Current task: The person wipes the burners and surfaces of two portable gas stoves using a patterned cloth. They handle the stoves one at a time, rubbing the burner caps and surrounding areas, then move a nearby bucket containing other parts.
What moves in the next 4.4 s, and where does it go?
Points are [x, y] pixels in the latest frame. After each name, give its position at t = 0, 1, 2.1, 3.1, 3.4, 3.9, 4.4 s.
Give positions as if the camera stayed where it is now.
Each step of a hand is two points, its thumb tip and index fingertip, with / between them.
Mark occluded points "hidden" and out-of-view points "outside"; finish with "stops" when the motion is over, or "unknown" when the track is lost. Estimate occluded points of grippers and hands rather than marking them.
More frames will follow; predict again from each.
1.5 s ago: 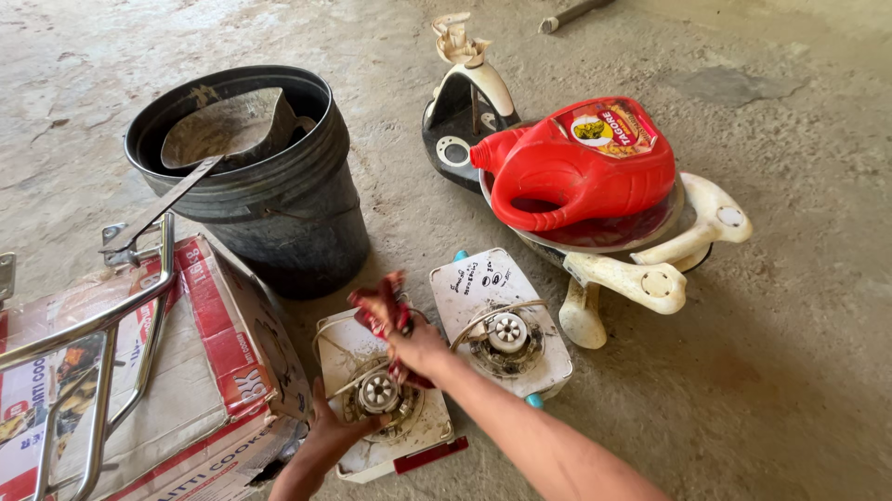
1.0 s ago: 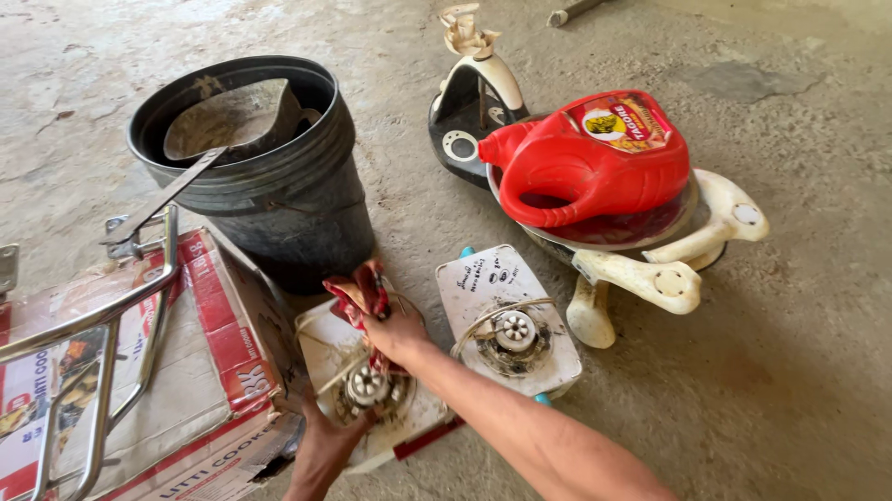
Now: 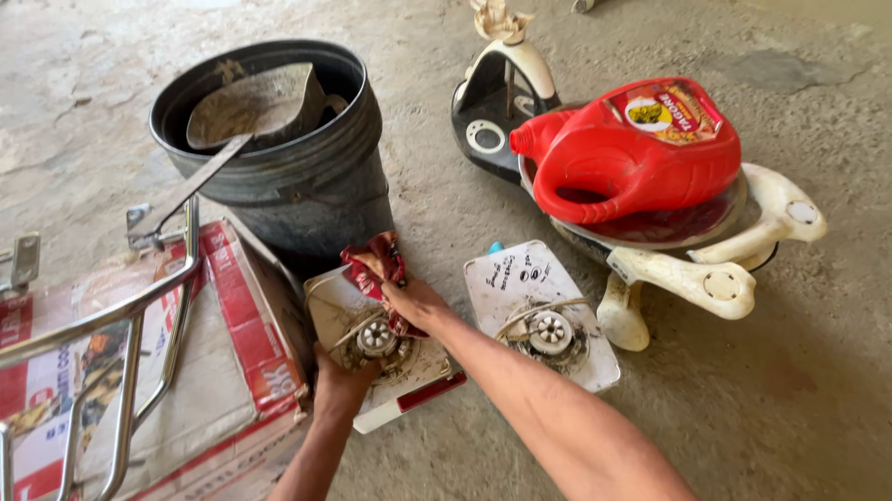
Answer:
red patterned cloth: [376, 274] [411, 257] [531, 280] [476, 227] [366, 236] [329, 230] [350, 239]
white gas stove with red strip: [379, 341] [400, 416] stops
white gas stove with teal knobs: [541, 320] [541, 320] [519, 335] [455, 295] [342, 306] [308, 307] [303, 293]
left hand: [380, 363]/[320, 341] [417, 339]/[397, 322] [545, 362]/[456, 339] [472, 338]/[392, 301] [348, 340]/[282, 312] [311, 329]/[278, 312] [317, 322]/[218, 306]
right hand: [384, 286]/[392, 288] [421, 279]/[427, 279] [550, 290]/[549, 286] [506, 227]/[489, 261] [385, 229]/[386, 247] [342, 229]/[339, 268] [358, 255]/[382, 250]

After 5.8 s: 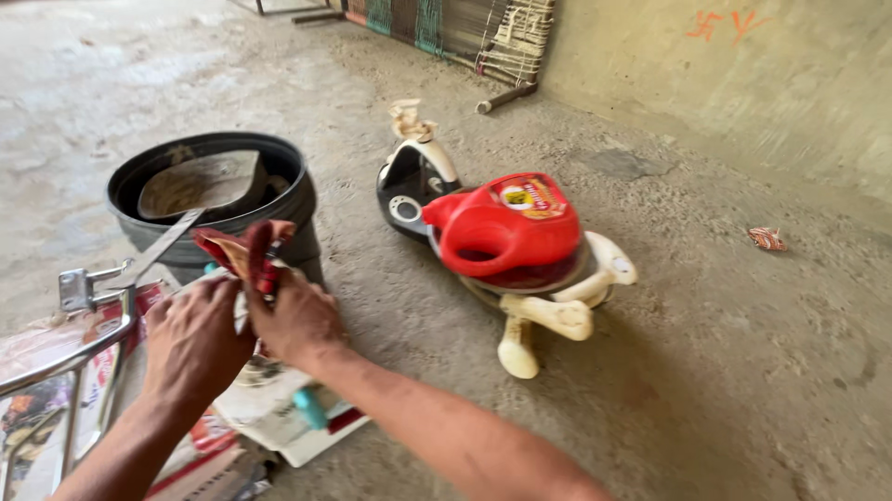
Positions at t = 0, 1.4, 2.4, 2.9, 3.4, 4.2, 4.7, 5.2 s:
red patterned cloth: [248, 257] [188, 320] [343, 280] stops
long-handled metal pan: [201, 188] [201, 188] [201, 188] [201, 188] [193, 196] outside outside [17, 258]
left hand: [255, 318]/[239, 278] [102, 220]/[69, 214] [139, 302]/[132, 291] [110, 305]/[114, 283] [130, 336]/[117, 341] [84, 365]/[93, 368] [89, 390]/[67, 400] [141, 332]/[131, 338]
right hand: [247, 293]/[268, 292] [126, 157]/[109, 213] [177, 298]/[192, 279] [133, 292]/[167, 281] [166, 340]/[179, 361] [4, 339]/[3, 367] [92, 453]/[133, 451] [182, 383]/[196, 383]

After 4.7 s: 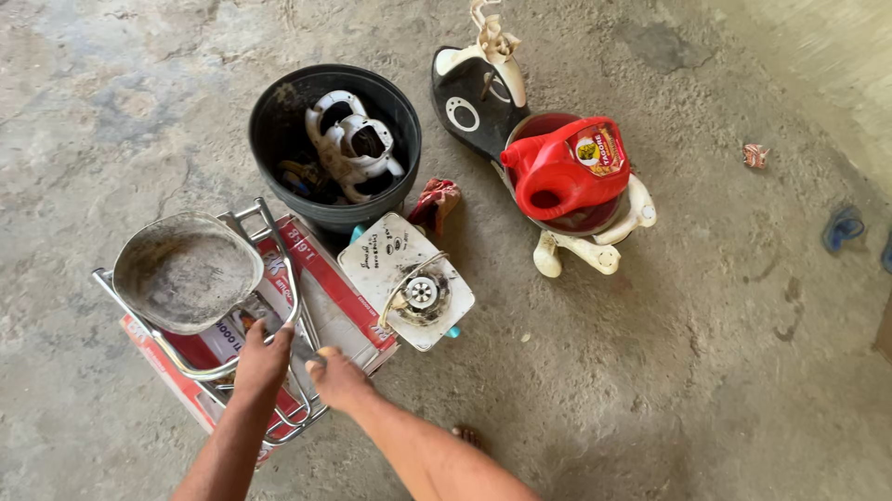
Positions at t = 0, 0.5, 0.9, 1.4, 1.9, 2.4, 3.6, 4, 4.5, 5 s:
long-handled metal pan: [187, 274] [230, 251] [230, 251] [230, 251] [230, 251] [230, 251] hidden hidden hidden hidden
black bucket containing parts: [336, 150] [336, 150] [336, 150] [327, 138] [310, 79] outside outside outside outside outside
left hand: [289, 325]/[261, 322] [318, 289]/[294, 280] [318, 236]/[305, 243] [297, 220]/[276, 230] [277, 197]/[266, 203] [380, 60]/[359, 83] [854, 5]/[810, 29] outside outside/[844, 2] [787, 3]/[755, 23]
right hand: [310, 365]/[323, 356] [345, 315]/[343, 307] [348, 250]/[356, 242] [365, 209]/[402, 189] [371, 174]/[393, 153] [488, 77]/[497, 83] outside outside outside outside/[874, 12]

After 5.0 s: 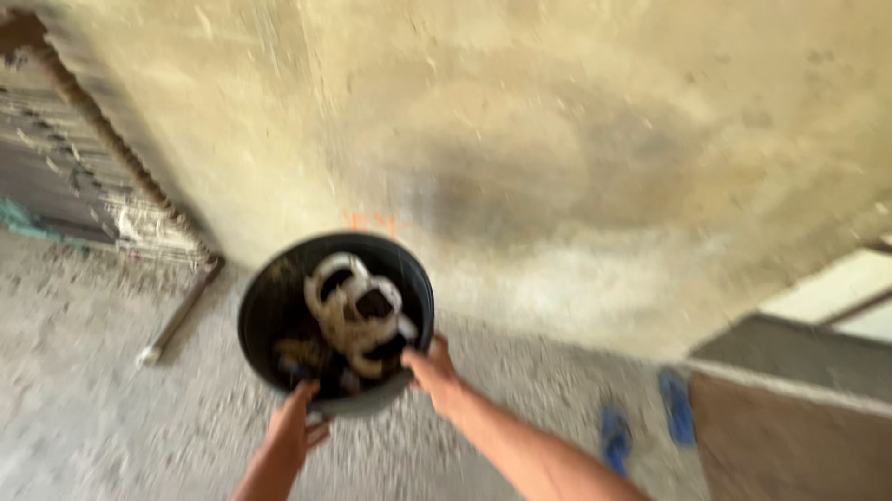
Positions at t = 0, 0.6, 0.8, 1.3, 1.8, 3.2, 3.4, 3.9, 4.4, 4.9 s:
black bucket containing parts: [336, 324] [332, 308] [330, 306] [334, 296] [326, 296] [338, 282] [344, 283] [335, 297] stops
left hand: [312, 382]/[310, 391] [316, 356]/[318, 365] [318, 355]/[319, 367] [320, 340]/[320, 349] [305, 340]/[291, 343] [319, 332]/[299, 327] [324, 322]/[297, 318] [331, 336]/[302, 293] [308, 371]/[278, 316] [312, 436]/[259, 364]
right hand: [403, 356]/[415, 333] [384, 329]/[407, 315] [381, 323]/[401, 310] [379, 319]/[398, 306] [365, 324]/[384, 313] [365, 323]/[380, 321] [369, 320]/[384, 324] [335, 337]/[332, 303] [301, 367]/[282, 316] [298, 442]/[270, 354]

